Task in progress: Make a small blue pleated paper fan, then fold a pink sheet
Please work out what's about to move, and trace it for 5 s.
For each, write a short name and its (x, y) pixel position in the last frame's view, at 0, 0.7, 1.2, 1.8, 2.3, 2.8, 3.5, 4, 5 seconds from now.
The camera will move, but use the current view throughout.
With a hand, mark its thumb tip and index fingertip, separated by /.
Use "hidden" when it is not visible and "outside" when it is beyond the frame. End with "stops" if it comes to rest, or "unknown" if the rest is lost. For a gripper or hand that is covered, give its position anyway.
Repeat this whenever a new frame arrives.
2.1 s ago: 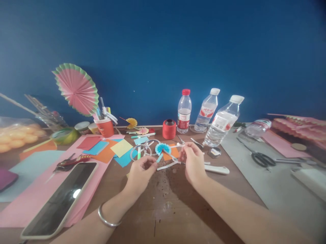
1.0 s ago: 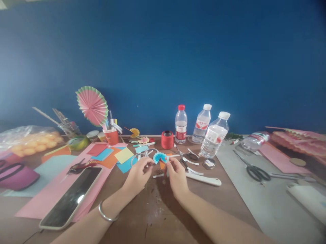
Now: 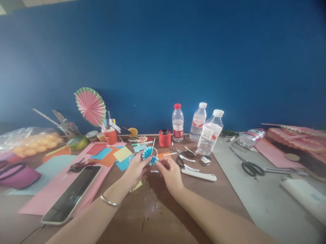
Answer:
small blue pleated paper fan: (150, 155) (147, 157) (150, 158) (149, 158) (149, 158) (148, 158) (150, 160) (150, 161) (153, 166)
yellow paper square: (136, 186) (128, 172) stops
left hand: (152, 156)/(151, 153) (151, 160)/(150, 154) (153, 163)/(151, 157) (153, 162)/(152, 157) (152, 162)/(151, 156) (152, 161)/(151, 155) (153, 163)/(151, 155) (154, 164)/(153, 156) (155, 165)/(155, 165)
right hand: (159, 163)/(160, 163) (165, 159)/(164, 156) (159, 164)/(158, 162) (158, 165)/(156, 164) (158, 167)/(157, 164) (156, 171)/(154, 167) (160, 166)/(158, 162) (160, 167)/(158, 166) (160, 169)/(157, 170)

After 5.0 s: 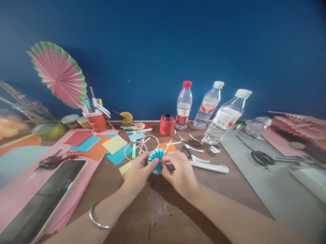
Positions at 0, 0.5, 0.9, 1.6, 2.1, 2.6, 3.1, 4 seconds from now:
small blue pleated paper fan: (157, 160) (154, 156) (151, 154) (152, 160) (149, 162) (149, 161) (150, 162) (156, 148)
left hand: (159, 159)/(159, 159) (155, 156)/(154, 151) (151, 153)/(146, 148) (151, 154)/(151, 146) (147, 152)/(151, 147) (146, 151)/(148, 147) (147, 151)/(150, 149) (153, 154)/(154, 147)
right hand: (166, 163)/(162, 165) (164, 162)/(159, 161) (165, 160)/(165, 152) (163, 159)/(170, 140) (162, 162)/(162, 159) (162, 164)/(159, 154) (162, 164)/(159, 160) (165, 156)/(165, 152)

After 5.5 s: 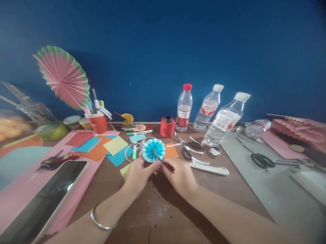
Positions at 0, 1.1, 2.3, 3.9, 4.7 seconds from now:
small blue pleated paper fan: (153, 150) (159, 148) (163, 143) (134, 138) (134, 138)
black smartphone in pale case: (48, 201) (48, 201) (48, 201) (48, 201) (62, 186)
left hand: (160, 162)/(158, 165) (158, 160)/(157, 157) (161, 171)/(166, 176) (165, 184)/(168, 185) (61, 196)/(52, 172)
right hand: (163, 165)/(161, 170) (157, 168)/(155, 171) (163, 162)/(168, 158) (171, 160)/(167, 156) (173, 158)/(168, 154)

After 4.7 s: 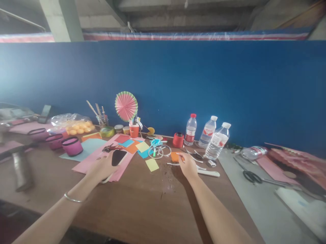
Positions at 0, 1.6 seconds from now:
right hand: (181, 157)/(178, 154) (166, 165)/(162, 164)

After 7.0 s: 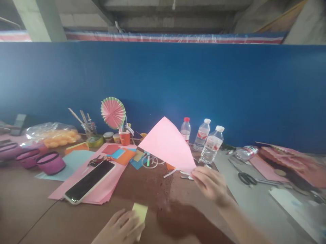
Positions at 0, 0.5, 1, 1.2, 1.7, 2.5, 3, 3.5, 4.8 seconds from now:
large pink paper sheet: (168, 144) (166, 155) (173, 147) (177, 143) (178, 147) stops
yellow paper square: (139, 216) (106, 171) (124, 153) (124, 153) (124, 153) (124, 153) (124, 153) (124, 153) hidden
blue paper square: (137, 163) (137, 163) (143, 161) (139, 158) (122, 140) (114, 154) stops
thin white tape rolls: (152, 161) (152, 161) (152, 161) (152, 161) (152, 161) (163, 157) (162, 163) hidden (123, 150)
orange paper square: (171, 167) (171, 167) (171, 167) (171, 167) (171, 167) (171, 167) (171, 167) (171, 167) (177, 165)
left hand: outside/(145, 229) (97, 173)/(104, 168) (138, 165)/(144, 158) (138, 162)/(142, 158) (120, 147)/(123, 140) (158, 161)/(160, 161) (155, 166)/(161, 164) unknown
right hand: (195, 176)/(192, 175) (191, 171)/(191, 172) (199, 167)/(199, 167) (204, 165)/(203, 165) (205, 166)/(205, 165) (205, 166)/(203, 165) stops

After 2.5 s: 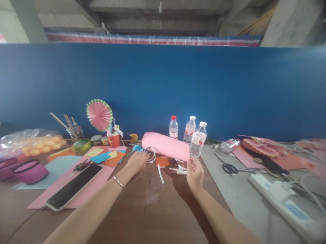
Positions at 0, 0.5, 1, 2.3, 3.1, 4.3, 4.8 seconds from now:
large pink paper sheet: (166, 146) (165, 146) (166, 146) (165, 145) (166, 146) (144, 189) (154, 198)
thin white tape rolls: (151, 157) (151, 163) hidden (110, 153) stops
orange paper square: (162, 161) (162, 161) (162, 161) (165, 163) (109, 153) (100, 157) (100, 157)
right hand: (189, 161)/(188, 160) (189, 161)/(188, 160) (189, 161)/(188, 160) (188, 160)/(187, 159) (186, 162)/(185, 160) (173, 179)/(171, 179) (191, 161)/(194, 159)

